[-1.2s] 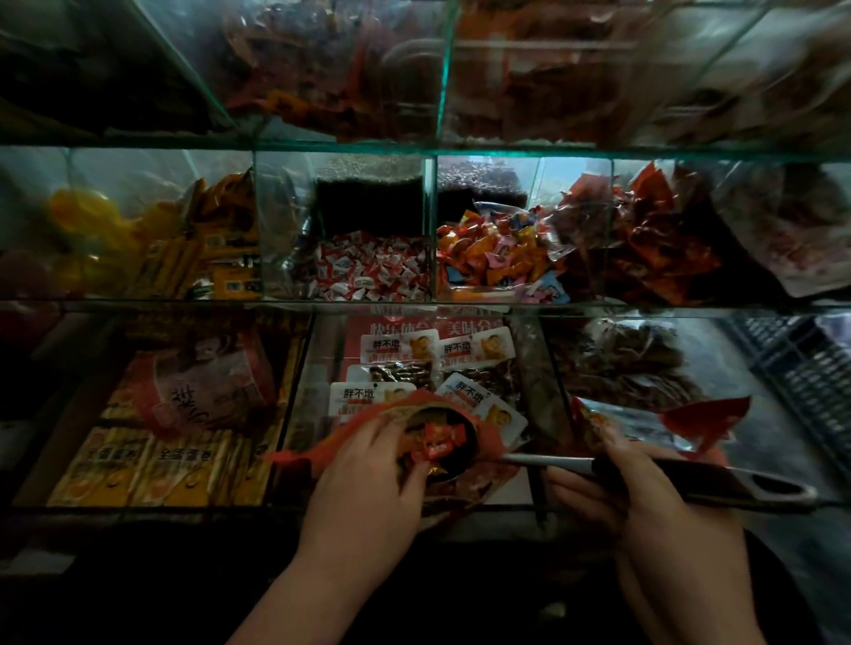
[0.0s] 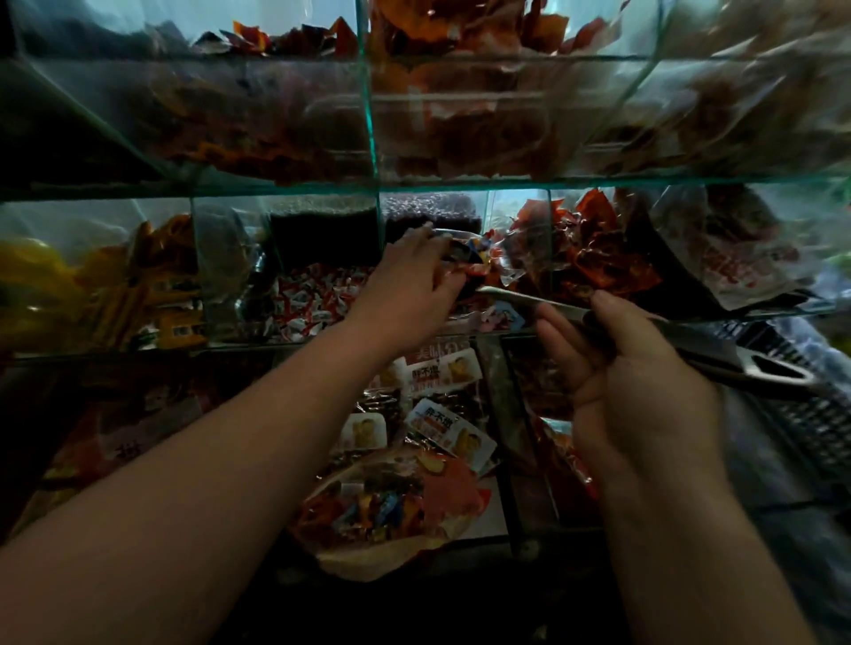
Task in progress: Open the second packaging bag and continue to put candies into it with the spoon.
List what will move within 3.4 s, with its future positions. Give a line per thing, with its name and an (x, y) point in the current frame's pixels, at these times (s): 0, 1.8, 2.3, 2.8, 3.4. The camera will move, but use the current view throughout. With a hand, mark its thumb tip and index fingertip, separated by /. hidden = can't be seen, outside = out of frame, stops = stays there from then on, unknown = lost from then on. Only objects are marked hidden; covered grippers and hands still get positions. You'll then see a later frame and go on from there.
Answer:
black and silver long-handled spoon: (592, 321) (440, 552) (420, 495) (460, 517) (551, 527)
orange-red candy bag with clear window: (388, 508) (356, 509) (358, 503) (371, 508) (362, 498)
left hand: (462, 271)/(449, 235) (289, 471)/(298, 432) (292, 508)/(319, 462) (296, 496)/(312, 459) (418, 491)/(394, 444)
right hand: (591, 291)/(586, 294) (383, 556)/(375, 526) (382, 484)/(374, 483) (453, 491)/(441, 500) (526, 540)/(533, 513)

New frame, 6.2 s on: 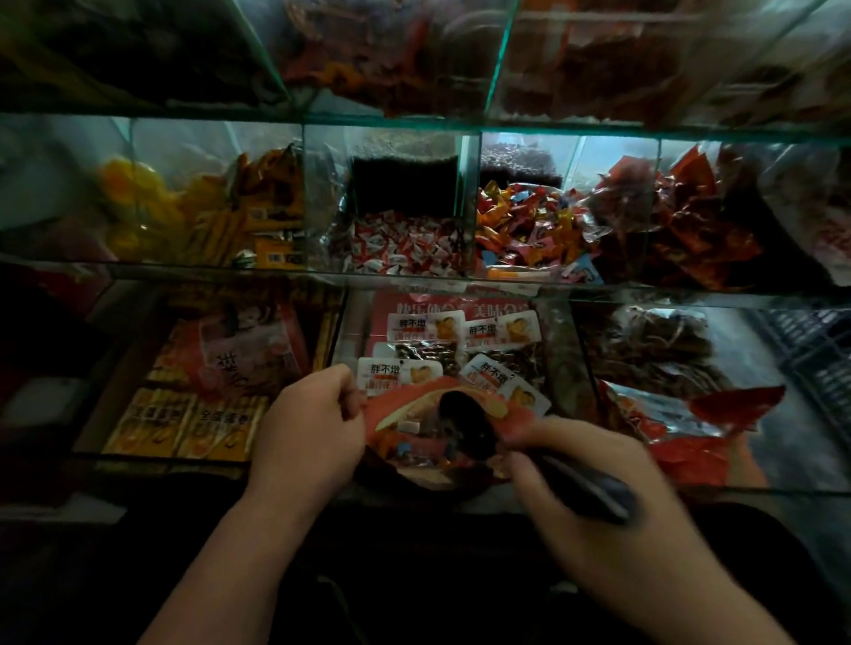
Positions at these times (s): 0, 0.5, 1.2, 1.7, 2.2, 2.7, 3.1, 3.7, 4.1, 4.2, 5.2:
black and silver long-handled spoon: (525, 461) (415, 443) (530, 456) (631, 451) (678, 357) (729, 258) (724, 300) (585, 483) (445, 435) (439, 432) (525, 440)
orange-red candy bag with clear window: (436, 436) (449, 420) (443, 426) (472, 434) (472, 434) (472, 434) (472, 434) (442, 426) (439, 418) (431, 416) (437, 425)
left hand: (348, 409)/(347, 416) (368, 410)/(359, 426) (359, 397)/(353, 413) (479, 389)/(463, 364) (527, 342)/(503, 301) (586, 260)/(588, 252) (550, 242)/(566, 218) (364, 410)/(336, 392) (369, 405)/(358, 379) (367, 402)/(356, 378) (362, 393)/(357, 374)
right hand: (490, 451)/(485, 434) (407, 436)/(403, 449) (538, 430)/(525, 440) (655, 419)/(640, 436) unknown

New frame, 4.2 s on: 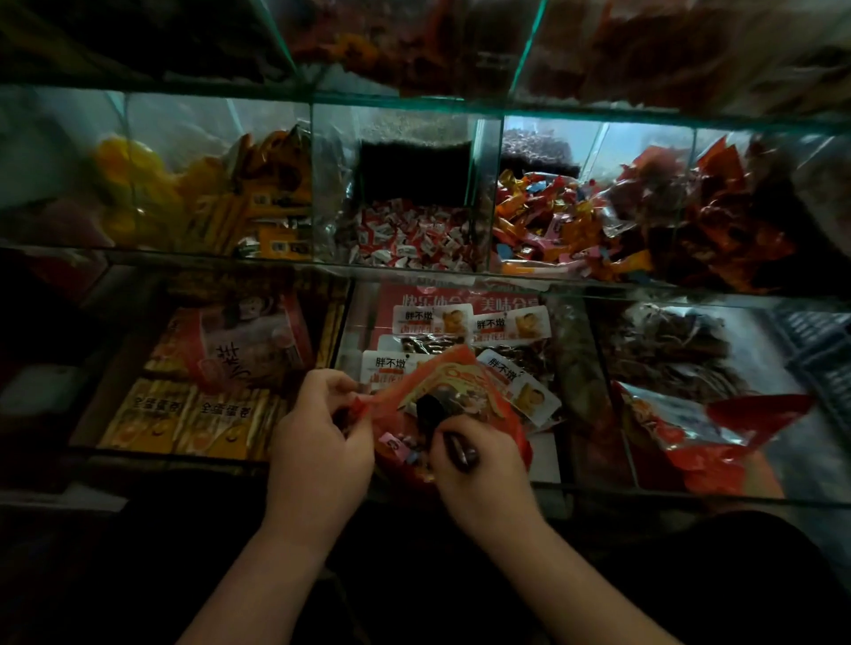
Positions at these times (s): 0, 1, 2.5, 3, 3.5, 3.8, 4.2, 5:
black and silver long-handled spoon: (449, 436) (542, 448) (598, 182) (621, 307) (652, 475) (518, 458) (496, 451) (560, 445)
orange-red candy bag with clear window: (441, 419) (449, 430) (480, 424) (480, 424) (455, 423) (464, 431) (476, 428) (463, 431)
left hand: (375, 404)/(365, 380) (370, 394)/(366, 376) (540, 249)/(537, 225) (533, 275)/(532, 253) (390, 392)/(339, 340) (405, 408)/(412, 411) (418, 401)/(415, 412) (382, 383)/(373, 381)
right hand: (430, 445)/(427, 443) (562, 417)/(535, 433) (589, 188)/(587, 170) unknown

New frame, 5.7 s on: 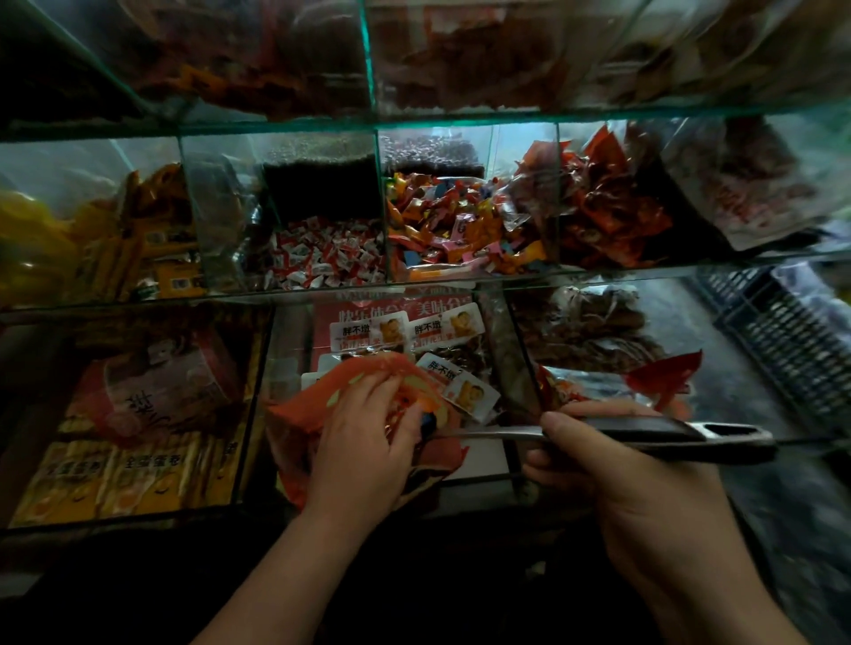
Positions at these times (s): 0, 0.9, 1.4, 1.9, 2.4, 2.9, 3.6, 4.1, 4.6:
black and silver long-handled spoon: (572, 434) (595, 234) (556, 348) (519, 460) (390, 443) (391, 450) (381, 444) (427, 426) (529, 412)
orange-red candy bag with clear window: (372, 432) (372, 432) (372, 432) (362, 442) (372, 440) (371, 434) (374, 444) (370, 441) (391, 416)
left hand: (417, 401)/(401, 375) (431, 206)/(422, 186) (383, 225)/(400, 214) (291, 412)/(251, 381) (291, 419)/(289, 402) (289, 396)/(290, 386) (294, 421)/(294, 407) (286, 400)/(286, 394) (358, 395)/(353, 367)
right hand: (546, 435)/(551, 422) (579, 243)/(580, 252) unknown

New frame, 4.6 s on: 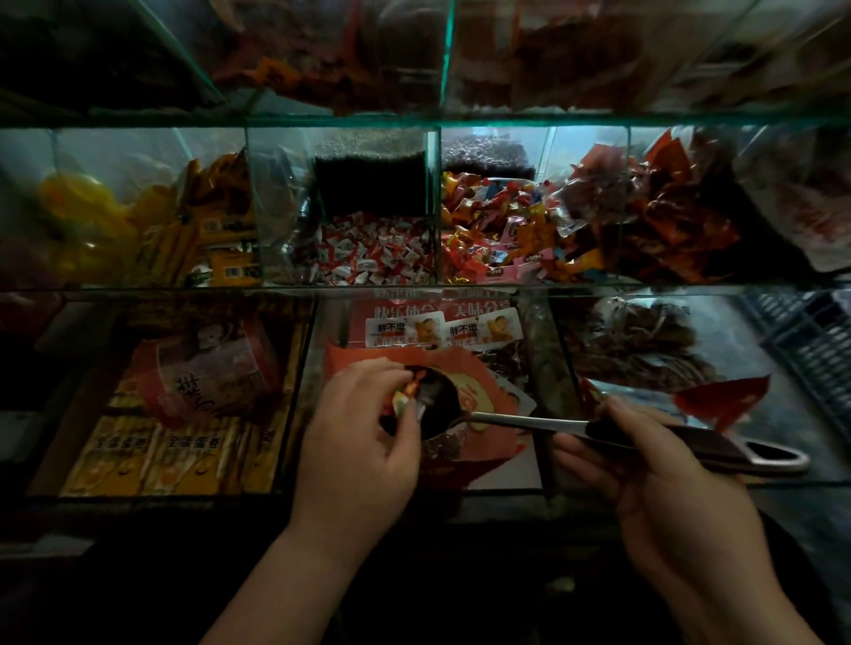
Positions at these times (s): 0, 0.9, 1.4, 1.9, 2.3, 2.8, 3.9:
black and silver long-handled spoon: (588, 430) (709, 254) (604, 378) (515, 484) (434, 419) (439, 430) (410, 429)
orange-red candy bag with clear window: (432, 419) (432, 419) (422, 416) (430, 425) (420, 425) (429, 428) (407, 434)
left hand: (411, 398)/(407, 368) (507, 245)/(494, 206) (364, 357)/(353, 348) (347, 348)/(345, 369) (335, 362)/(331, 390) (347, 376)/(340, 406) (334, 390)/(327, 421)
right hand: (599, 401)/(590, 405) (704, 240)/(697, 253) unknown

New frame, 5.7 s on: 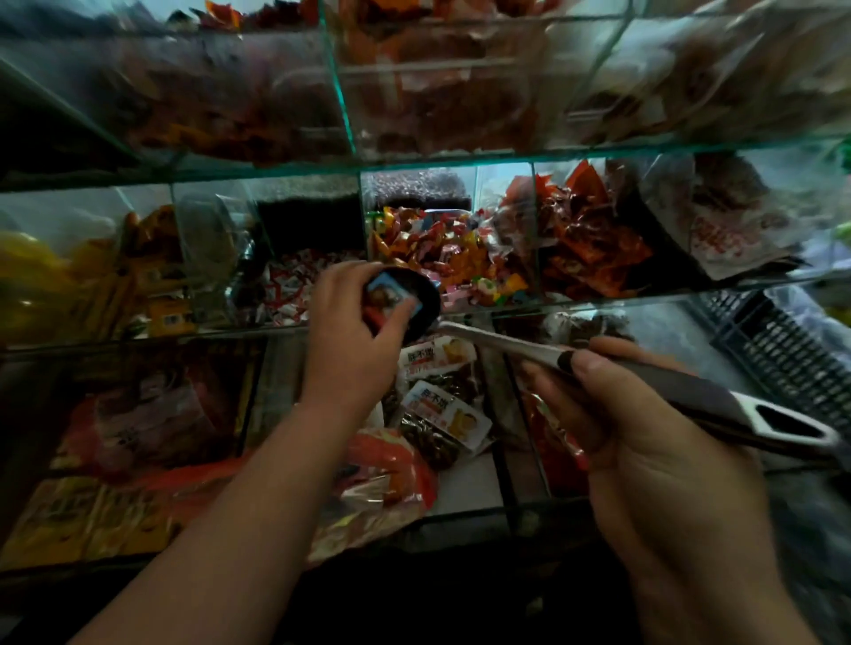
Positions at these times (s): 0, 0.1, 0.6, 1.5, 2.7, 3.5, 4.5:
black and silver long-handled spoon: hidden (578, 332) (550, 320) (387, 492) (405, 460) (382, 445) (349, 448)
orange-red candy bag with clear window: (352, 489) (352, 489) (352, 489) (312, 509) (344, 451) (348, 435) (333, 432)
left hand: (406, 299)/(382, 269) (427, 265)/(406, 249) (369, 345)/(366, 329) (240, 442)/(244, 462) (288, 442)/(290, 466) (280, 422)/(288, 441) (265, 423)/(260, 452)

